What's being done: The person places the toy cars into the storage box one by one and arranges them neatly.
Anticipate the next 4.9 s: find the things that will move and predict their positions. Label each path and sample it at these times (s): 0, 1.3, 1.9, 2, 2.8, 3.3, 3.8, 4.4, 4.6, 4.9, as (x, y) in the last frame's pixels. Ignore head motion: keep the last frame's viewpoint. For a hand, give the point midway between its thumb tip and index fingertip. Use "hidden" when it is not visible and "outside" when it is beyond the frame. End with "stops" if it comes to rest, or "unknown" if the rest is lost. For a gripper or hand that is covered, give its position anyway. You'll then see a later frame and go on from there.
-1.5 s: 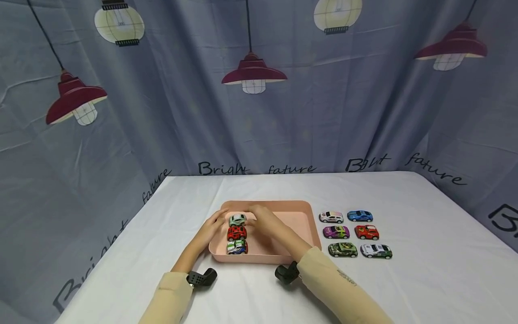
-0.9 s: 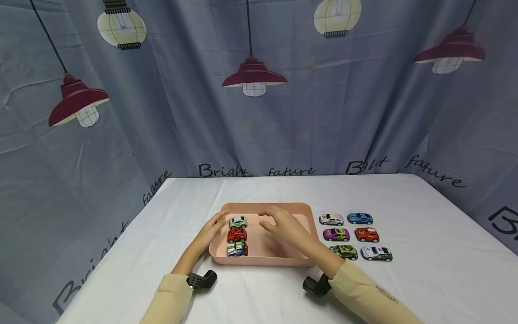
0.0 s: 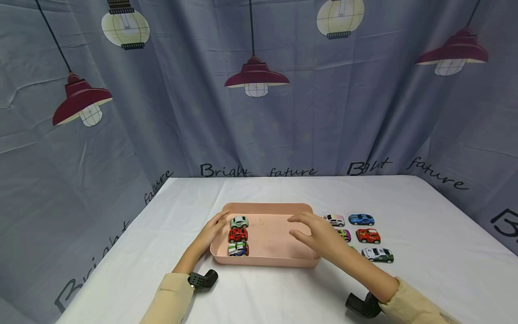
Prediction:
white and dark green toy car: (378, 255) (378, 255) (377, 254) (377, 254) (375, 251) (359, 245) (336, 234) (305, 232) (292, 233) (281, 234)
right hand: (296, 227) (367, 242) (373, 252) (374, 253) (376, 253) (359, 247) (338, 236) (307, 233) (295, 233) (284, 235)

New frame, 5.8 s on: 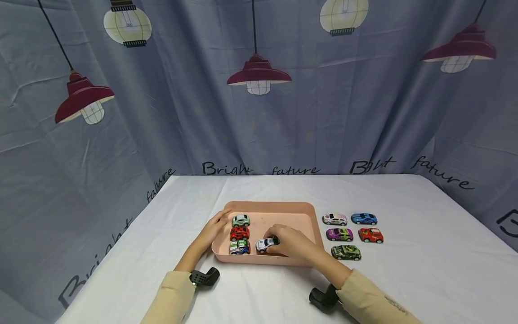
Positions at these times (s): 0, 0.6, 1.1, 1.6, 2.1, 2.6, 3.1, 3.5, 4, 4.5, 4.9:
orange-red toy car: (371, 235) (371, 235) (371, 235) (371, 235) (371, 235) (371, 235) (373, 236) (372, 232) (359, 221) (327, 214) (300, 213)
right hand: (272, 246) (272, 247) (277, 245) (312, 234) (351, 224) (370, 231) (376, 236) (374, 232) (360, 221) (331, 214) (304, 214)

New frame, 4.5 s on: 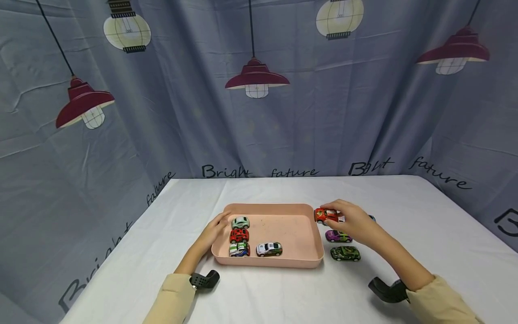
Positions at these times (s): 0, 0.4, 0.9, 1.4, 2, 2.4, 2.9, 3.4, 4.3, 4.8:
orange-red toy car: (326, 215) (299, 214) (273, 221) (265, 228) stops
right hand: (330, 215) (303, 215) (277, 223) (270, 229) (270, 229) (287, 224) (319, 219) (350, 211) (365, 221) (369, 220)

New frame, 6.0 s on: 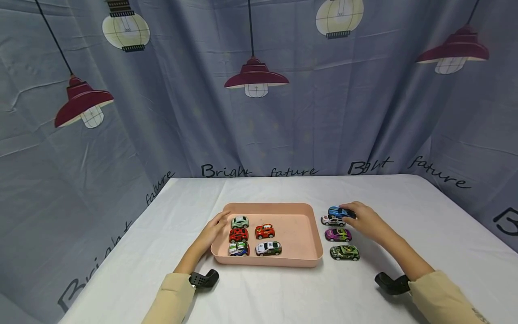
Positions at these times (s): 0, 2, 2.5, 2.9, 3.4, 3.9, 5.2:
blue toy car: (342, 212) hidden (263, 219) stops

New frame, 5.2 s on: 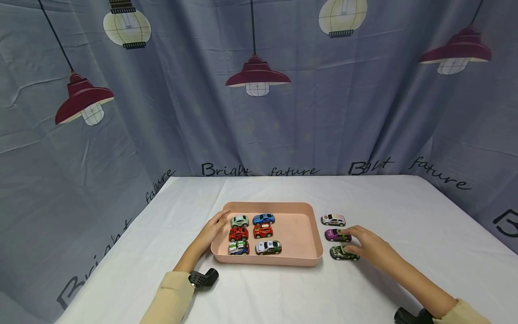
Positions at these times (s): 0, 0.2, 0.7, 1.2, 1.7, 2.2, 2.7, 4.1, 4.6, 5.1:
green camouflage toy car: (344, 253) (345, 253) (344, 251) (326, 233) (300, 239) (298, 248) stops
purple and lime toy car: (338, 235) (338, 235) (338, 235) (338, 235) (338, 235) (338, 235) (338, 235) (338, 234) (338, 224) (309, 223)
right hand: (348, 241) (349, 246) (349, 253) (329, 234) (305, 240) (302, 248) (305, 242) (347, 236) (343, 228) (316, 226)

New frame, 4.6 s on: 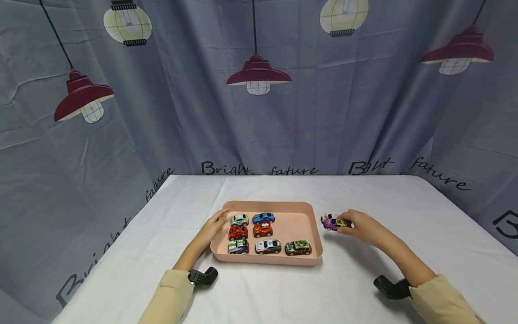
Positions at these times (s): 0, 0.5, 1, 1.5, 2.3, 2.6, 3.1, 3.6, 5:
purple and lime toy car: (338, 224) (309, 222) (292, 228) stops
white and pink toy car: (329, 217) (329, 217) (329, 217) (329, 217) (329, 217) (333, 218) (332, 219) (330, 210) (290, 217)
right hand: (343, 227) (316, 225) (299, 229) (299, 228) (336, 213) (342, 219) (342, 222) (339, 212) (299, 217)

